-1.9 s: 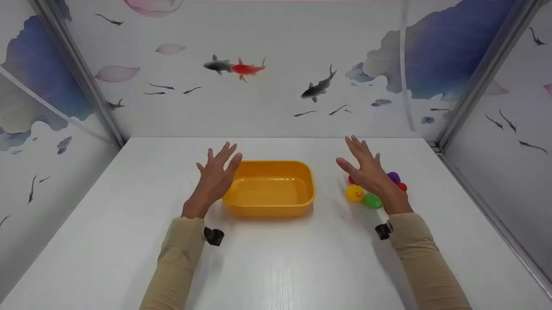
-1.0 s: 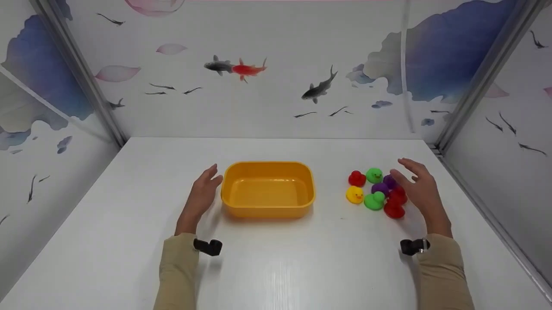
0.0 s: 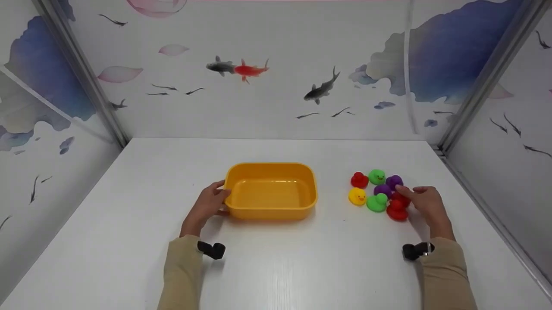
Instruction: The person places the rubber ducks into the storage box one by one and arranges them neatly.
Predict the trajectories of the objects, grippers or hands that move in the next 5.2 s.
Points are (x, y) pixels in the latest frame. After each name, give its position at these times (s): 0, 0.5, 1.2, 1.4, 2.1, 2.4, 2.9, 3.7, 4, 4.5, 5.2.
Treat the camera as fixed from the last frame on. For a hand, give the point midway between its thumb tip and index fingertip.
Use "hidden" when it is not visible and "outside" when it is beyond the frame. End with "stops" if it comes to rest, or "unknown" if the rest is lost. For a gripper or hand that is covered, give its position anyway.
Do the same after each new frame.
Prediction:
red rubber duck: (400, 199) (400, 197) (404, 185) (397, 184) (381, 178) (371, 178) (352, 178) (319, 171) (302, 167) (283, 170) (256, 175)
right hand: (409, 188) (407, 192) (408, 179) (400, 177) (383, 171) (371, 171) (354, 173) (321, 167) (306, 163) (286, 167) (260, 172)

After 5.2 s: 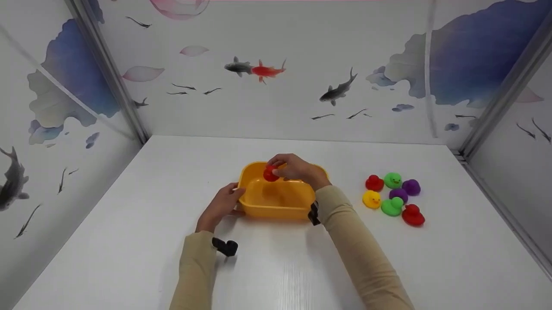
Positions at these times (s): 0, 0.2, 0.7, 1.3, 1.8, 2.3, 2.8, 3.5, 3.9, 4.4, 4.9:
red rubber duck: (271, 174) (266, 177) (260, 183) stops
right hand: (274, 171) (269, 174) (264, 181) (263, 181) (265, 179) (275, 178) (297, 188) (352, 171) (383, 169) (408, 171) (418, 174)

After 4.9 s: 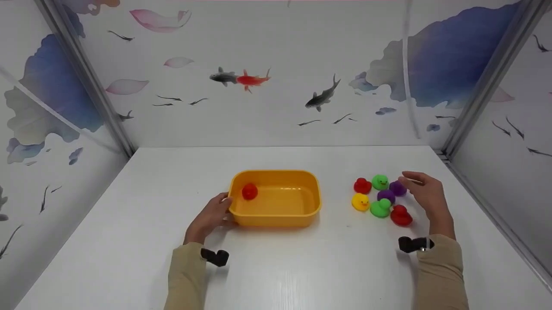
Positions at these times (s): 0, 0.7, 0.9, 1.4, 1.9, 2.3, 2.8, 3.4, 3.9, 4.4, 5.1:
purple rubber duck: (398, 188) (398, 188) (398, 188) (398, 188) (399, 187) (402, 180) (388, 170) (360, 165) (323, 164) (295, 164) (274, 173)
right hand: (403, 175) (404, 180) (403, 181) (400, 184) (402, 184) (406, 177) (391, 166) (363, 162) (327, 162) (298, 162) (276, 173)

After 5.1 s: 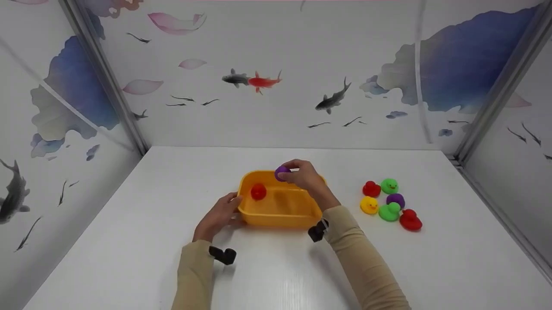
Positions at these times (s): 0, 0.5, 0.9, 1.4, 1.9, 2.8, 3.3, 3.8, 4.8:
purple rubber duck: (283, 174) (276, 184) (274, 190) stops
right hand: (285, 173) (278, 183) (275, 187) (276, 190) (277, 189) (321, 179) (363, 167) (393, 161) (394, 181)

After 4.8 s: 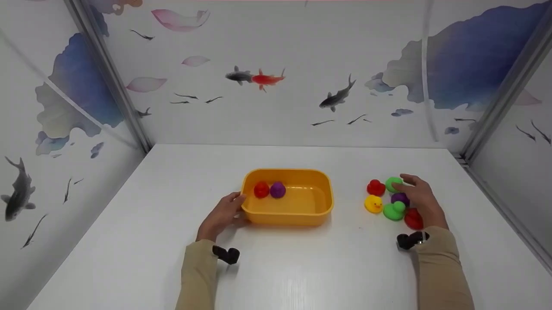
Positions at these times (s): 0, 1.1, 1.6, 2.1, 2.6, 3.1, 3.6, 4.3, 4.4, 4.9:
green rubber duck: (394, 184) (394, 185) (393, 174) (383, 166) (362, 167) (341, 170) (321, 168) (298, 176) (296, 178) (294, 185)
right hand: (399, 180) (400, 181) (397, 171) (385, 163) (365, 163) (344, 167) (325, 166) (302, 175) (301, 177) (299, 184)

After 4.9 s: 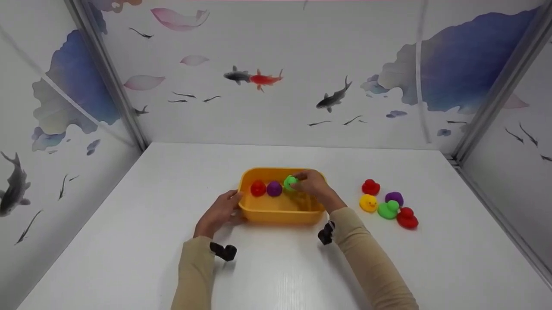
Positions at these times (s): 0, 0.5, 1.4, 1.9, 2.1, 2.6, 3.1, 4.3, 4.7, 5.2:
right hand: (296, 182) (295, 186) (310, 176) (351, 164) (363, 161) (370, 169) (373, 176) (372, 181) stops

